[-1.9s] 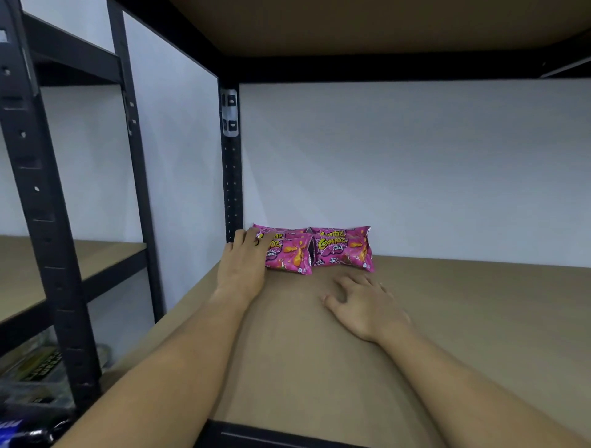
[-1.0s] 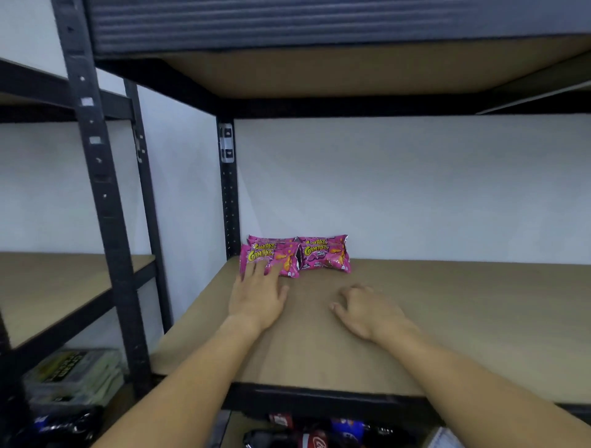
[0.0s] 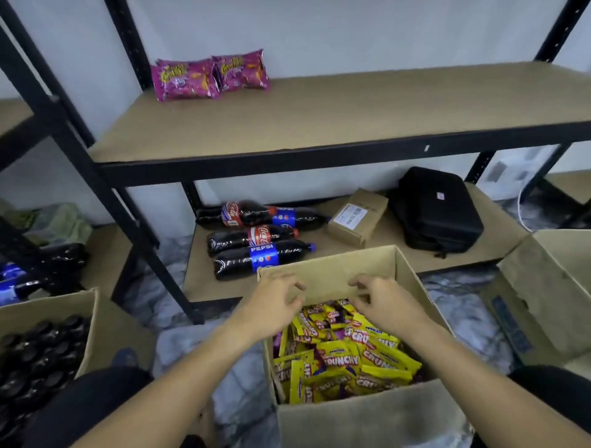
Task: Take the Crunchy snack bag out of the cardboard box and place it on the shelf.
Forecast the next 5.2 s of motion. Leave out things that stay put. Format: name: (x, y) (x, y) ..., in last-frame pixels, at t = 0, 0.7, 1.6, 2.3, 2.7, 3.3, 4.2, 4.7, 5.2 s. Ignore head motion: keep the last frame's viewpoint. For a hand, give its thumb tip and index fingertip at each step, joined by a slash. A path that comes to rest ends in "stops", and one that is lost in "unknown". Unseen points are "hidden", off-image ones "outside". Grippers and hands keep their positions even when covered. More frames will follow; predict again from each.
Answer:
yellow Crunchy snack bag: (331, 383) (334, 379) (338, 357) (467, 127) (505, 46) (477, 75) (435, 99) (464, 78) (536, 52)
yellow Crunchy snack bag: (377, 353) (371, 339) (404, 329) (549, 103) outside (560, 81) (523, 108) (543, 84) (579, 48)
left hand: (304, 293)/(306, 284) (330, 368)/(329, 353) (339, 335)/(342, 333) (463, 96)/(468, 102) (508, 12)/(504, 20) (481, 57)/(484, 45) (419, 101)/(411, 92) (451, 76)/(454, 70) (505, 39)/(516, 29)
right hand: (348, 296)/(347, 282) (382, 365)/(386, 344) (415, 318)/(412, 322) (552, 75)/(560, 85) outside (566, 55)/(551, 56) (508, 107)/(512, 97) (528, 73)/(532, 69) (583, 25)/(569, 20)

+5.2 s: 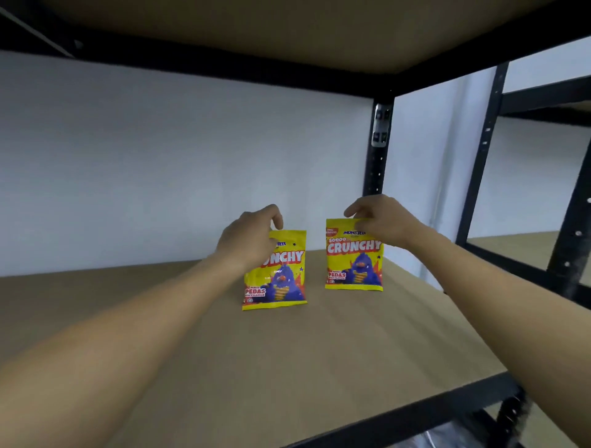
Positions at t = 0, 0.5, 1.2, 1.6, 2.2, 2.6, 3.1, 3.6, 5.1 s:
yellow Crunchy snack bag: (275, 270) (301, 238) (291, 235) (288, 234) (287, 235) (285, 234) (284, 233) (286, 233) hidden
yellow Crunchy snack bag: (355, 255) (351, 236) (346, 235) (343, 234) (337, 239) (333, 232) (332, 231) (335, 229) hidden
left hand: (271, 237)/(279, 228) (304, 207)/(308, 207) (294, 228)/(295, 213) (297, 249)/(299, 223) (295, 248)/(295, 225) (293, 247)/(289, 224) (291, 248)/(288, 224) (278, 242)/(270, 226) unknown
right hand: (361, 224)/(347, 217) (359, 210)/(346, 206) (362, 216)/(345, 204) (359, 208)/(346, 201) (324, 256)/(346, 234) (321, 252)/(343, 227) (330, 248)/(343, 227) (319, 238)/(333, 228) unknown

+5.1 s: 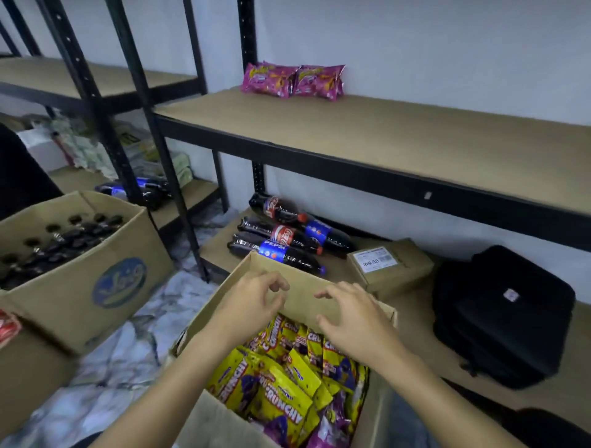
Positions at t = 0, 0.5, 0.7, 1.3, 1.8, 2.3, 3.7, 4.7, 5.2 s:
yellow Crunchy snack bag: (280, 402) (278, 405) (276, 409) (274, 390) (299, 324) (388, 175) outside outside outside
yellow Crunchy snack bag: (305, 374) (299, 374) (299, 377) (301, 365) (333, 296) (476, 169) outside outside outside
left hand: (284, 294)/(287, 291) (279, 378)/(288, 366) (276, 392)/(287, 378) (281, 372)/(283, 370) (302, 304)/(310, 298) (391, 150)/(411, 137) outside outside outside
right hand: (315, 313)/(313, 292) (305, 369)/(305, 352) (306, 373)/(306, 361) (308, 360)/(296, 345) (345, 283)/(325, 273) (510, 134)/(485, 112) outside outside outside

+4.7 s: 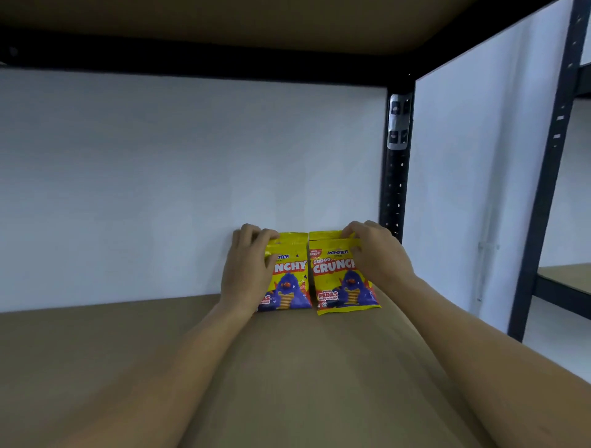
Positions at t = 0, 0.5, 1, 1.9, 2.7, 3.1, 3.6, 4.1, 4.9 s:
yellow Crunchy snack bag: (342, 276) (344, 277) (338, 276) (338, 276) (324, 271) stops
left hand: (276, 253)/(275, 235) (277, 253)/(270, 230) (288, 293)/(292, 260) (291, 291)/(293, 257) outside unknown
right hand: (358, 242)/(345, 233) (357, 247)/(352, 230) (341, 300)/(329, 257) (337, 283)/(328, 259) (52, 374)/(62, 327) unknown

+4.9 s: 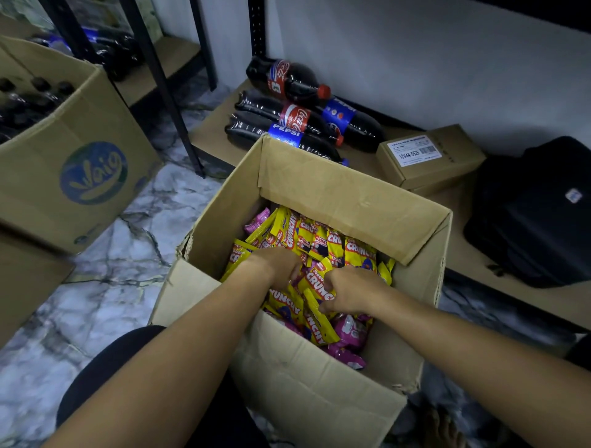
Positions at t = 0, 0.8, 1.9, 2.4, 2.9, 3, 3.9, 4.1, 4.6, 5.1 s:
yellow Crunchy snack bag: (284, 300) (293, 279) hidden hidden outside outside outside outside outside outside
yellow Crunchy snack bag: (319, 285) (337, 292) hidden hidden outside outside outside outside outside outside
left hand: (282, 280)/(292, 279) (296, 252)/(301, 251) unknown
right hand: (317, 309)/(332, 292) (344, 277)/(343, 272) unknown

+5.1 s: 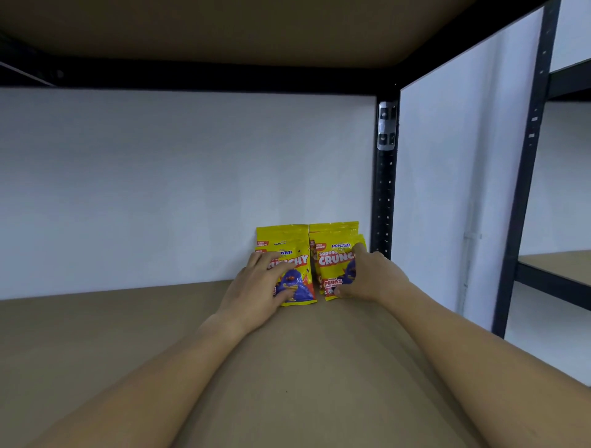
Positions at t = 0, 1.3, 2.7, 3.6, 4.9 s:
yellow Crunchy snack bag: (287, 275) (288, 275) (182, 308) hidden hidden
yellow Crunchy snack bag: (341, 268) (335, 270) (239, 306) hidden hidden
left hand: (294, 286)/(295, 258) (294, 284)/(297, 258) outside unknown
right hand: (332, 292)/(354, 259) (331, 289)/(322, 259) outside unknown

